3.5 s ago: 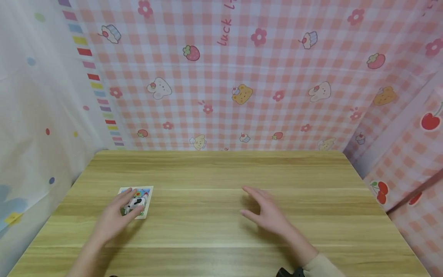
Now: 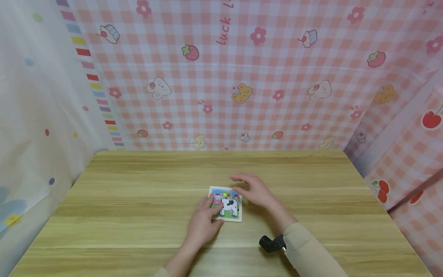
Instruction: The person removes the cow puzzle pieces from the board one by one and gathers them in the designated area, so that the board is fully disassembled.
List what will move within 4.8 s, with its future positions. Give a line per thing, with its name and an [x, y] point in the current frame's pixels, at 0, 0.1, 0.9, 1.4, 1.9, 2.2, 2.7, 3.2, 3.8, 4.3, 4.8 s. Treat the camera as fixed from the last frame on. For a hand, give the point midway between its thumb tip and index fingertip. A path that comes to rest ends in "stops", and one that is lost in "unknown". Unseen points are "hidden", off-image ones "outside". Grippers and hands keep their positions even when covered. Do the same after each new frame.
blue and pink corner puzzle piece: [217, 193] [218, 193] [221, 195] [221, 195] [222, 195] [222, 195] [222, 195] [222, 194] [223, 194] [223, 193] [230, 193]
right hand: [230, 181] [230, 181] [224, 185] [220, 190] [220, 192] [219, 192] [219, 192] [219, 193] [220, 191] [221, 189] [229, 187]

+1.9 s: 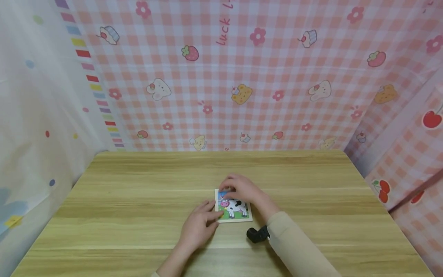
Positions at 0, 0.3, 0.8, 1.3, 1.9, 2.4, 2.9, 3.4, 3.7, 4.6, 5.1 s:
blue and pink corner puzzle piece: [222, 195] [222, 196] [222, 195] [223, 195] [223, 195] [224, 193] [230, 193] [262, 196] [277, 197] [289, 196] [289, 192]
right hand: [220, 192] [220, 193] [219, 193] [219, 193] [220, 192] [221, 189] [229, 187] [259, 189] [273, 190] [283, 188] [284, 186]

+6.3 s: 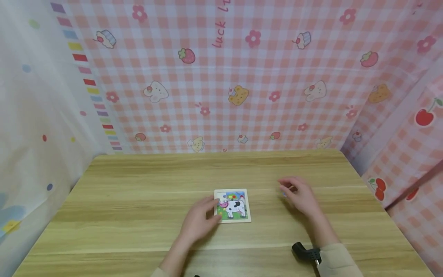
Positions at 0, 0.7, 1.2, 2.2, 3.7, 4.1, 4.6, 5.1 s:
right hand: [275, 182] [247, 189] [235, 192] [225, 197] [225, 195] stops

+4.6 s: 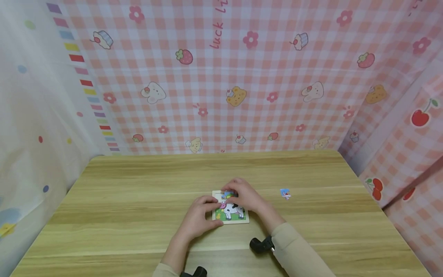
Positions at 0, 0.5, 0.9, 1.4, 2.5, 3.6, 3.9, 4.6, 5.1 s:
blue puzzle piece with yellow, green and red patches: [228, 195] [229, 195] [231, 195] [244, 196] [289, 193] [300, 193] stops
right hand: [223, 193] [224, 192] [226, 191] [241, 192] [283, 190] [294, 188] [293, 187] [293, 188] [297, 183]

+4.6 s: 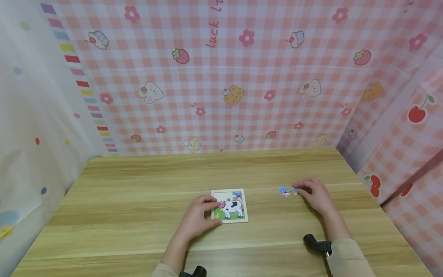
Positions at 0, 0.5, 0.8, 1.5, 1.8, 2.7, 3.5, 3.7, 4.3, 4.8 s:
right hand: [291, 186] [296, 181] [290, 183] [260, 193] [251, 196] [234, 197] [233, 199] [233, 199] [233, 198] [232, 194]

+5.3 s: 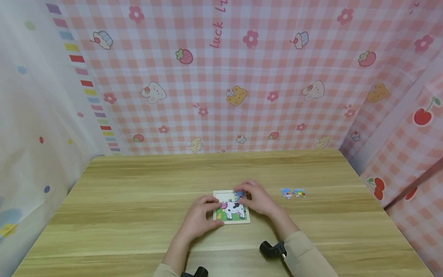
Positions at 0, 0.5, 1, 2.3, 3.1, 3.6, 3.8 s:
blue windmill corner puzzle piece: [239, 195] [240, 195] [239, 195] [283, 190] [311, 191] [315, 193] [315, 193]
right hand: [234, 193] [235, 193] [234, 193] [277, 185] [304, 185] [308, 187] [307, 188]

